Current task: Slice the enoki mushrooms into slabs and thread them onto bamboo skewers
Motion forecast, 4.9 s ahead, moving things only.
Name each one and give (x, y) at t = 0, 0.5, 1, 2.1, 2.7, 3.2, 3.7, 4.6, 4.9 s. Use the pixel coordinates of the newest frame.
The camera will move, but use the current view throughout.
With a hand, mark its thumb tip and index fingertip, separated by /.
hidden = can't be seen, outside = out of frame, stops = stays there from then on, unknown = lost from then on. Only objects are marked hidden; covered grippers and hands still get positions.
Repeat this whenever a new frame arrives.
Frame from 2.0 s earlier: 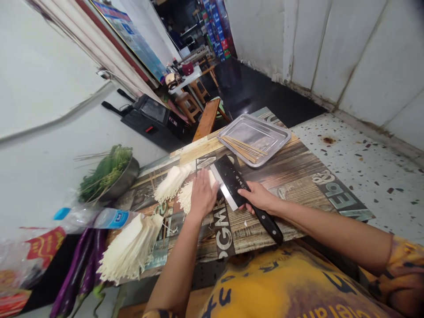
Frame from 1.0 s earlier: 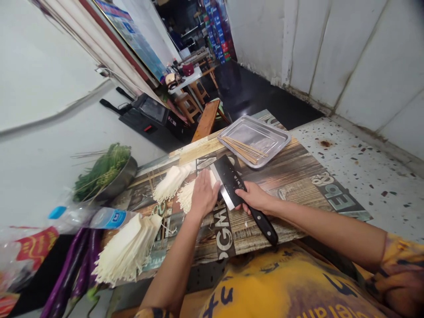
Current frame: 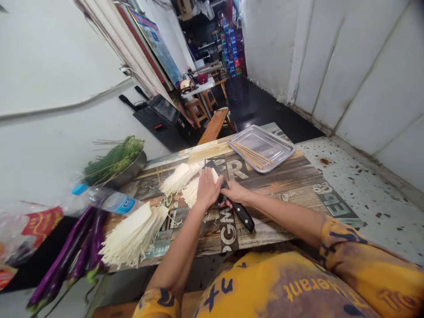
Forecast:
black-handled cleaver: (225, 188) (184, 157) (213, 153) (240, 195) (238, 194) (239, 196) (239, 194) (227, 193) (226, 190)
enoki slab: hidden (149, 158) (175, 177) hidden hidden hidden hidden hidden hidden
left hand: (222, 177)/(211, 169) (179, 143)/(166, 136) (187, 162)/(181, 162) (220, 186)/(216, 172) stops
right hand: (223, 192)/(221, 194) (180, 158)/(179, 162) (214, 153)/(210, 154) (240, 196)/(241, 197) (239, 196)/(240, 197) (240, 196)/(240, 197) (239, 195)/(238, 196) (225, 195)/(222, 197) (222, 190)/(219, 191)

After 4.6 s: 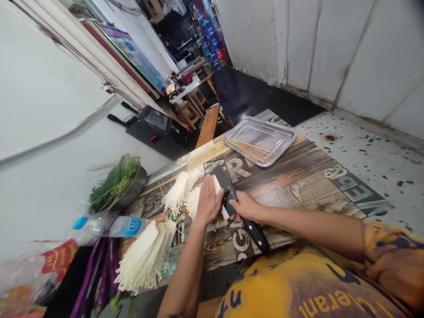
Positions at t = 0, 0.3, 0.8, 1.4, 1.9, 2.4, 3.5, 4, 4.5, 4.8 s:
black-handled cleaver: (231, 196) (229, 194) (168, 159) (212, 165) (253, 192) (250, 193) (248, 194) (245, 193) (236, 195) (235, 204)
enoki mushroom bunch: (199, 197) (199, 197) (199, 197) (199, 197) (212, 195) (204, 196) stops
enoki slab: hidden hidden (133, 170) (178, 186) hidden hidden hidden hidden hidden hidden
left hand: (221, 189)/(213, 175) (220, 185)/(210, 173) (164, 156)/(150, 146) (171, 172)/(171, 171) (223, 191)/(212, 173) (229, 192)/(219, 175) unknown
right hand: (229, 199)/(227, 202) (225, 195)/(222, 197) (168, 166)/(166, 173) (212, 166)/(209, 169) (252, 192)/(253, 193) (250, 194)/(251, 195) (247, 196)/(247, 197) (244, 194)/(243, 195) (232, 196)/(232, 197) (230, 200)/(228, 201)

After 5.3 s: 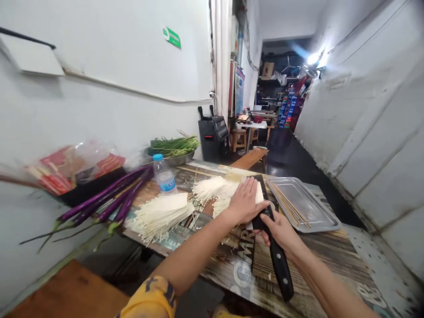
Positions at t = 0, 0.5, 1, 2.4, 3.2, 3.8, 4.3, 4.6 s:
black-handled cleaver: (264, 219) (224, 189) (279, 219) (270, 234) (268, 235) (261, 229) (252, 217) (250, 228)
enoki slab: (241, 194) (204, 180) (207, 187) hidden hidden hidden hidden hidden
left hand: (268, 203)/(256, 182) (223, 178)/(218, 172) (240, 195)/(232, 180) (248, 214)/(245, 200) stops
right hand: (257, 215)/(259, 218) (222, 188)/(221, 190) (277, 219)/(278, 221) (270, 237)/(273, 239) (268, 237)/(269, 239) (259, 228)/(258, 230) (248, 222)/(248, 226) (247, 231)/(246, 234)

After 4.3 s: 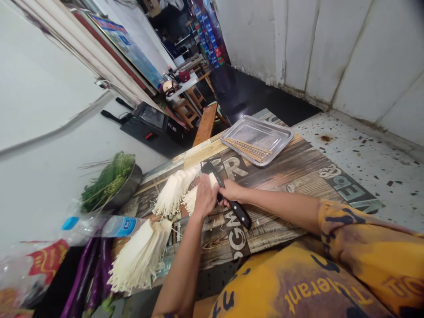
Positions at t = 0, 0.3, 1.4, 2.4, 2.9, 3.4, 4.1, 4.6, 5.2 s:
black-handled cleaver: (221, 186) (223, 198) (213, 168) (240, 187) (240, 187) (240, 187) (235, 186) (223, 183) (224, 192)
enoki slab: hidden (205, 188) (169, 190) hidden hidden hidden hidden hidden hidden
left hand: (217, 186)/(208, 175) (217, 186)/(208, 174) (178, 177)/(165, 175) (221, 186)/(209, 175) (220, 185)/(210, 175) (220, 185)/(209, 175) (220, 184)/(210, 175) (220, 184)/(209, 176) (217, 182)/(205, 169)
right hand: (221, 194)/(220, 198) (223, 202)/(222, 207) (212, 171)/(212, 173) (241, 188)/(242, 190) (241, 188)/(241, 190) (241, 188)/(241, 190) (234, 186)/(234, 190) (224, 190)/(224, 194) (218, 194)/(217, 198)

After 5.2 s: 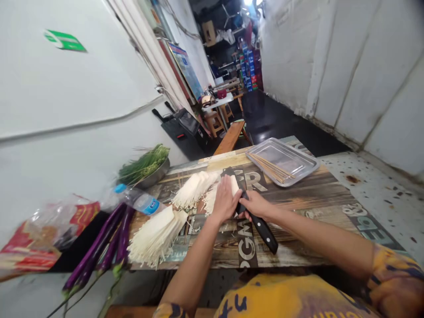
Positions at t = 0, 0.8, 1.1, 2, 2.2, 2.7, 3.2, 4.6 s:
black-handled cleaver: (243, 200) (221, 177) (261, 195) (256, 199) (256, 199) (256, 199) (254, 201) (248, 206)
enoki slab: (225, 189) (186, 188) (186, 192) hidden hidden hidden hidden hidden
left hand: (239, 190)/(229, 176) (197, 179)/(191, 176) (233, 191)/(225, 181) stops
right hand: (238, 200)/(236, 203) (220, 179)/(218, 180) (261, 196)/(262, 198) (257, 202)/(258, 204) (257, 202)/(257, 205) (257, 202)/(256, 205) (255, 203)/(254, 205) (245, 204)/(243, 208)

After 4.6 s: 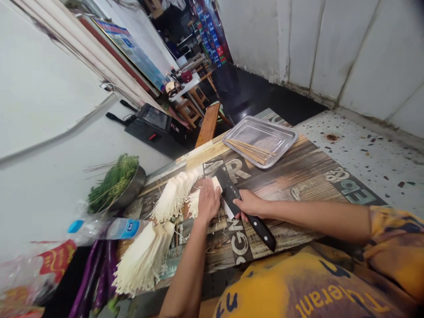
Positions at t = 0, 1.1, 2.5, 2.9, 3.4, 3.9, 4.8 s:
black-handled cleaver: (235, 199) (180, 205) (241, 193) (241, 193) (236, 189) (233, 195) (226, 188)
enoki slab: hidden (159, 193) (162, 202) stops
right hand: (230, 197)/(229, 202) (183, 206)/(180, 210) (242, 194)/(241, 197) (241, 194)/(241, 198) (237, 192)/(236, 197) (231, 195)/(228, 200) (226, 189)/(225, 195)

